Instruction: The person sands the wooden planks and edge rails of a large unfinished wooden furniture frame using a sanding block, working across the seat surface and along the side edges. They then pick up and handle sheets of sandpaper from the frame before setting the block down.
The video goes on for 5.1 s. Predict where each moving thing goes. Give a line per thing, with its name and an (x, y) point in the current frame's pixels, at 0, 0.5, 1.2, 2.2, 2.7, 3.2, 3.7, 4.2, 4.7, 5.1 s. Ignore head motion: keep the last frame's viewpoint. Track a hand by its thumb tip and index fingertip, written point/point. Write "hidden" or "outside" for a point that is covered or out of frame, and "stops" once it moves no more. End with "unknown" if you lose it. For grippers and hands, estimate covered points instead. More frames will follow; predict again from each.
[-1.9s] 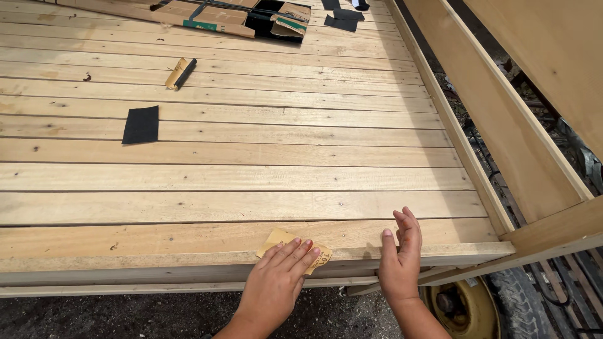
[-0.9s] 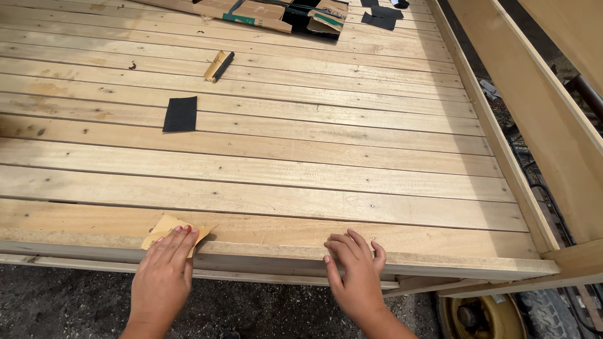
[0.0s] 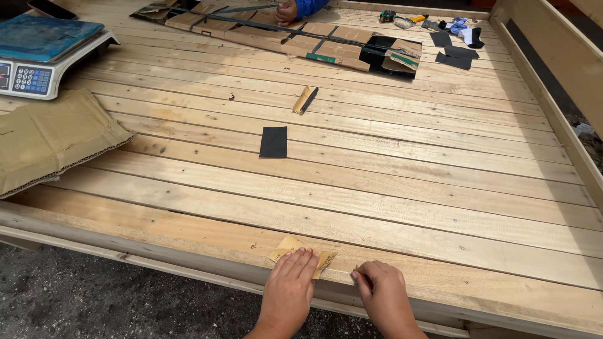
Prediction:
yellow-backed black sandpaper piece: (301, 255) (343, 263) (315, 272) (293, 280) (445, 310) (451, 313) (299, 274) (486, 316) (466, 312) (296, 279)
left hand: (311, 281)/(315, 254) (345, 290)/(357, 266) (315, 301)/(336, 273) (271, 305)/(310, 288) (438, 322)/(482, 327) (445, 317)/(487, 326) (304, 289)/(327, 293) (485, 334)/(519, 336) (465, 330)/(489, 331) (288, 288)/(325, 288)
right hand: (353, 273)/(359, 276) (363, 300)/(374, 303) (413, 295)/(425, 273) (421, 283)/(442, 258) (519, 334)/(547, 314) (509, 301)/(527, 278) (485, 266)/(493, 249) (583, 330)/(584, 306) (532, 292)/(533, 272) (443, 254)/(453, 236)

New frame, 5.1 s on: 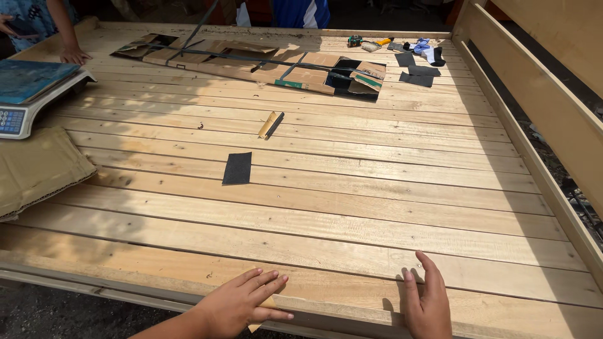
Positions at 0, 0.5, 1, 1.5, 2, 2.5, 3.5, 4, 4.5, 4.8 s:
yellow-backed black sandpaper piece: (262, 307) (446, 334) (459, 330) (236, 287) (425, 310) (278, 283) (319, 285) (252, 277) (80, 277) (39, 276)
left hand: (254, 317)/(291, 315) outside outside (252, 300)/(269, 273) outside/(457, 320) (283, 293)/(275, 290) (350, 297)/(352, 276) (264, 297)/(274, 270) (62, 265)/(92, 262) (9, 258)/(49, 249)
right hand: (410, 272)/(420, 253) (529, 327)/(537, 302) outside/(552, 326) (438, 294)/(449, 273) (475, 307)/(488, 285) (419, 286)/(423, 266) (351, 294)/(368, 263) (288, 297)/(311, 255) (153, 299)/(168, 251) (36, 278)/(52, 235)

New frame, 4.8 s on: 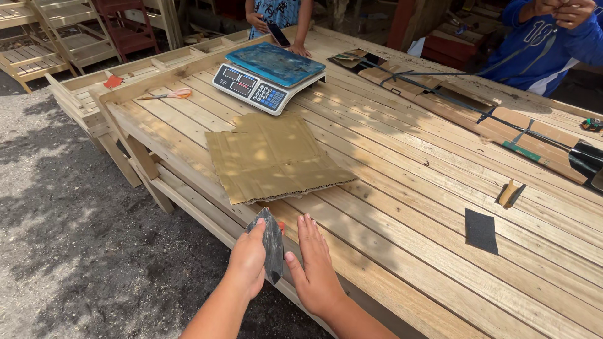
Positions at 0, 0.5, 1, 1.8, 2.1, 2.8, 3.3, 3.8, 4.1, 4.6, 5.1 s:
yellow-backed black sandpaper piece: (269, 245) (244, 192) (181, 158) (114, 121) (116, 124) (122, 130) (135, 131) (124, 128) (131, 133) (137, 130) (130, 126)
left hand: (259, 220)/(278, 223) (253, 150)/(230, 153) (180, 138)/(193, 148) (119, 121)/(121, 112) (133, 121)/(137, 125) (121, 128)/(130, 129) (125, 135)/(132, 138) (124, 124)/(134, 129) (133, 125)/(135, 139) (133, 123)/(126, 138) (127, 121)/(129, 135)
right hand: (288, 254)/(303, 219) (260, 163)/(268, 147) (198, 144)/(204, 134) (149, 126)/(161, 111) (142, 122)/(147, 107) (151, 117)/(153, 111) (151, 116)/(153, 111) (153, 115)/(153, 107) (152, 112)/(150, 103) stops

